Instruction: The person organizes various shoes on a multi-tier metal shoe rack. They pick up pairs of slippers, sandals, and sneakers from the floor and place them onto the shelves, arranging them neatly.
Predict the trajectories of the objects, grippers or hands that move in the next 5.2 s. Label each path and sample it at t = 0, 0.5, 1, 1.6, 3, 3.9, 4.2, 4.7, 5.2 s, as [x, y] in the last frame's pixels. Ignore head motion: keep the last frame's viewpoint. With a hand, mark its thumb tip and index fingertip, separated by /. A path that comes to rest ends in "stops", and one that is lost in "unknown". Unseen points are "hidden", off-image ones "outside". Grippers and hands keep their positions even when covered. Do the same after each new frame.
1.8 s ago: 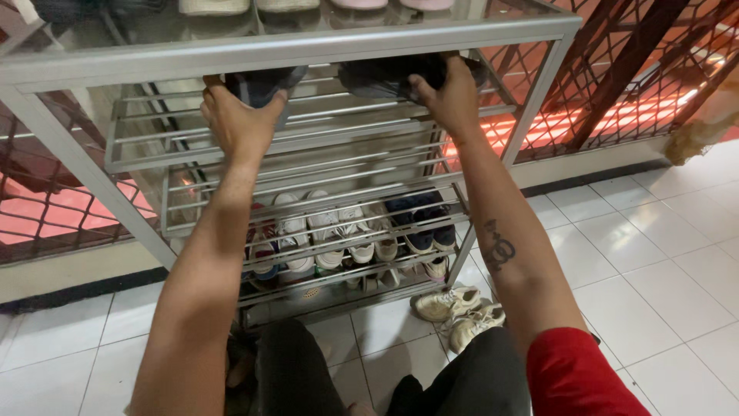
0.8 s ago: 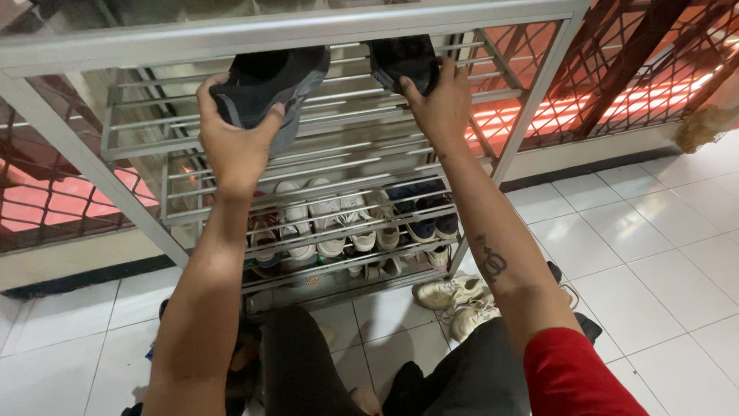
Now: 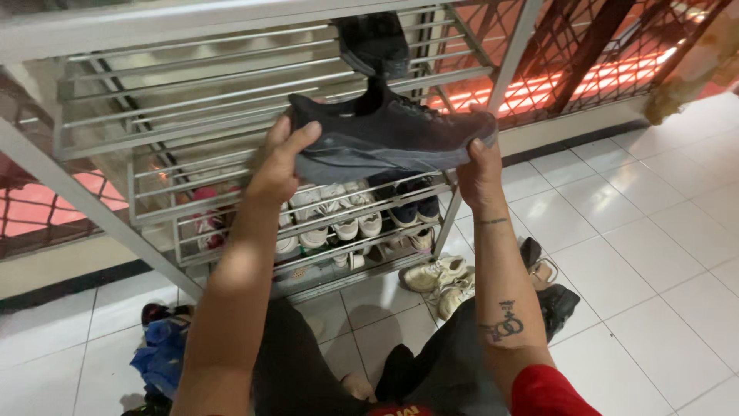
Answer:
black sneaker with grey sole: [387, 139] [499, 102] [456, 54] [449, 47] hidden hidden hidden hidden hidden
left hand: [315, 127]/[321, 104] [397, 87]/[358, 37] [398, 90]/[351, 44] [409, 85]/[360, 33] unknown
right hand: [475, 142]/[472, 107] [530, 153]/[576, 143] [441, 91]/[495, 73] [440, 73]/[483, 50] [451, 133]/[474, 106] [488, 248]/[487, 245] [479, 262]/[481, 258] [506, 270]/[510, 269] [509, 234]/[524, 242]

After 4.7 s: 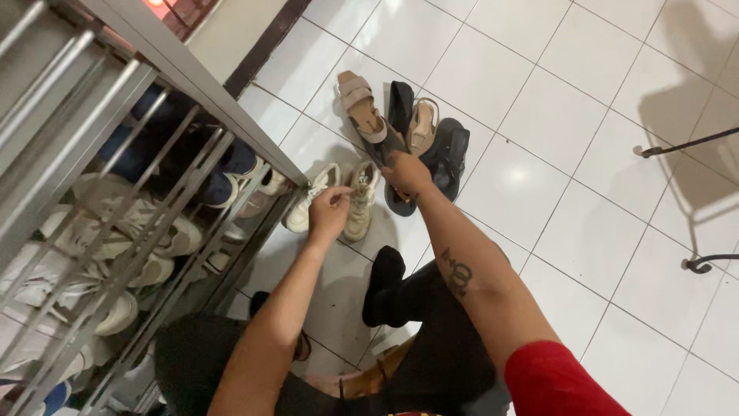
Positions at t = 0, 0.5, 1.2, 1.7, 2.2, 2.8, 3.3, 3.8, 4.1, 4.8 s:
beige open-toe sandal: [365, 117] [374, 109] [386, 115] [375, 117] [369, 125] [404, 154] [300, 199] [237, 212] [257, 199] [293, 243]
beige open-toe sandal: [356, 95] [365, 90] [377, 89] [367, 90] [349, 99] [346, 129] [224, 206] [197, 237] [206, 238] [241, 237]
left hand: [347, 196]/[350, 190] [349, 227]/[349, 220] [355, 190]/[356, 185] [364, 132]/[355, 126] [363, 119]/[336, 123] [356, 139]/[361, 132] [228, 234]/[230, 209] [187, 268]/[193, 244] [190, 262]/[202, 247] [219, 266]/[221, 260]
right hand: [385, 170]/[390, 162] [374, 115]/[395, 109] [389, 131]/[391, 127] [370, 122]/[381, 113] [381, 140]/[380, 122] [427, 156]/[416, 142] [369, 190]/[353, 180] [264, 200]/[266, 203] [279, 176]/[271, 175] [280, 218]/[273, 198]

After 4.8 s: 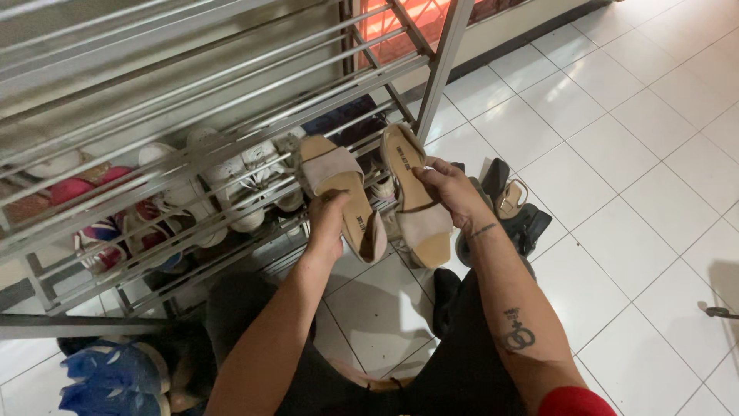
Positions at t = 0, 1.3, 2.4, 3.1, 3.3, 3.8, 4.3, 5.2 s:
beige open-toe sandal: [416, 196] [395, 188] [356, 112] [335, 95] [337, 97] [368, 70] [376, 77] [394, 65]
beige open-toe sandal: [344, 196] [334, 182] [304, 185] [307, 186] [314, 183] [356, 111] [339, 92] [349, 83]
left hand: [348, 193]/[347, 191] [337, 181]/[338, 168] [293, 177]/[298, 166] [298, 178]/[301, 168] [303, 176]/[307, 167] [364, 135]/[358, 106] [368, 152]/[351, 121] [378, 141]/[367, 114]
right hand: [419, 171]/[414, 160] [454, 158]/[444, 155] [385, 139]/[383, 132] [361, 130]/[367, 122] [365, 139]/[384, 122] [397, 157]/[395, 148] [402, 121]/[403, 113] [429, 151]/[424, 142]

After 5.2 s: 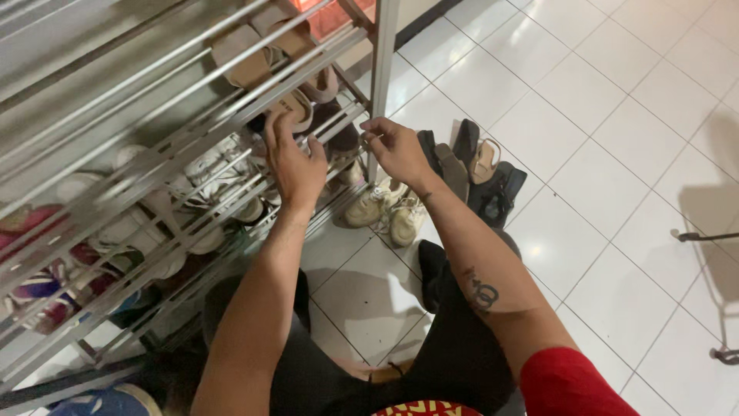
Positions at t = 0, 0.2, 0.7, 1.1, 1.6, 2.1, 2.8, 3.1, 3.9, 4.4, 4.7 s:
beige slingback flat: [453, 171] [453, 171] [453, 171] [443, 163] [439, 160] [433, 154] [404, 175] [318, 187] [287, 186] [253, 152] [238, 165]
beige slingback flat: [484, 161] [484, 161] [484, 161] [484, 161] [482, 144] [484, 147] [428, 136] [333, 150] [274, 157] [287, 139] [274, 146]
left hand: [314, 138]/[294, 112] [364, 145]/[358, 125] [442, 170]/[440, 162] [459, 181]/[441, 169] [470, 182]/[435, 167] [430, 151]/[437, 163] [393, 150]/[396, 163] [307, 160]/[306, 149] [243, 163]/[243, 159] [203, 120]/[182, 114] [282, 196]/[244, 176]
right hand: [373, 138]/[368, 129] [422, 142]/[419, 134] [507, 156]/[503, 157] [487, 171]/[484, 178] [476, 149]/[480, 142] [476, 152]/[485, 130] [419, 171]/[419, 170] [330, 170]/[333, 180] [274, 160]/[268, 154] [256, 144]/[244, 132] [305, 202]/[303, 165]

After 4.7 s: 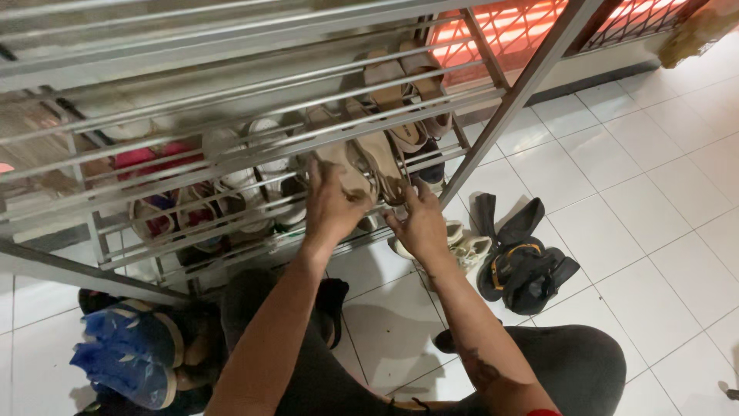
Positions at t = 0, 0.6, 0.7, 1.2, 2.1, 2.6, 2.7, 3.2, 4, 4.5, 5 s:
beige slingback flat: [339, 159] [319, 139] [319, 137] [307, 120] [295, 107] stops
beige slingback flat: [379, 154] [357, 121] [356, 120] [351, 111] [333, 97] stops
black flat shoe: [484, 215] [484, 215] [484, 215] [484, 215] [484, 215] [484, 215] [484, 215] [478, 201] [484, 202] [509, 199] [486, 173]
black flat shoe: [521, 223] [521, 223] [521, 223] [521, 223] [521, 223] [521, 223] [521, 223] [516, 209] [510, 218] [528, 211] [504, 206]
left hand: [370, 199]/[342, 170] [366, 203]/[339, 174] [365, 204]/[339, 172] [335, 180]/[325, 148] [393, 186]/[352, 146] [487, 226]/[482, 207] [485, 225]/[478, 210] [494, 227]/[491, 213] [478, 226]/[485, 218] [494, 223]/[501, 216] [466, 222]/[464, 202]
right hand: [388, 212]/[400, 179] [373, 169]/[382, 157] [371, 166]/[381, 156] [367, 159]/[375, 144] [435, 222]/[448, 207] [515, 243]/[518, 242] [524, 243]/[526, 244] [525, 215]/[535, 220] [523, 227]/[515, 231] [528, 242]/[526, 241] [491, 247]/[484, 237]

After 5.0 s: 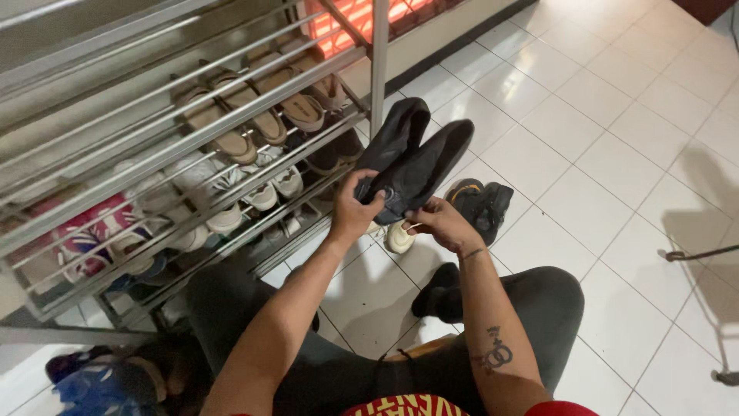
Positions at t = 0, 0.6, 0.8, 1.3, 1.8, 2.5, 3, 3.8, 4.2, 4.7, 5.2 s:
black flat shoe: [390, 144] [251, 223] [204, 210] [157, 213] [114, 225] [105, 218] [92, 173] [96, 161] hidden hidden hidden
black flat shoe: [424, 171] [273, 259] [219, 244] [180, 188] [149, 186] [148, 158] [137, 151] [151, 159] [151, 159] hidden hidden
black slingback shoe: [472, 207] [472, 207] [472, 207] [472, 207] [472, 207] [472, 207] [472, 207] [472, 207] [472, 207] [460, 227] [456, 229]
black slingback shoe: [494, 210] [494, 210] [494, 210] [494, 210] [494, 210] [494, 210] [494, 210] [494, 210] [494, 210] [494, 210] [487, 236]
left hand: [380, 193]/[373, 176] [206, 256]/[209, 232] [149, 229]/[146, 207] [98, 170]/[90, 170] [131, 231]/[85, 221] [181, 220]/[131, 212] [151, 214]/[119, 194] [278, 217]/[269, 202] [407, 205]/[407, 194] [468, 243]/[454, 222] [460, 238]/[453, 224]
right hand: [414, 210]/[409, 203] [279, 213]/[279, 202] [234, 200]/[239, 193] [184, 206]/[203, 185] [181, 208]/[185, 194] [176, 199]/[181, 188] [163, 192]/[163, 181] [324, 189]/[320, 179] [490, 181]/[490, 178] [502, 237]/[511, 237] [494, 226]/[501, 229]

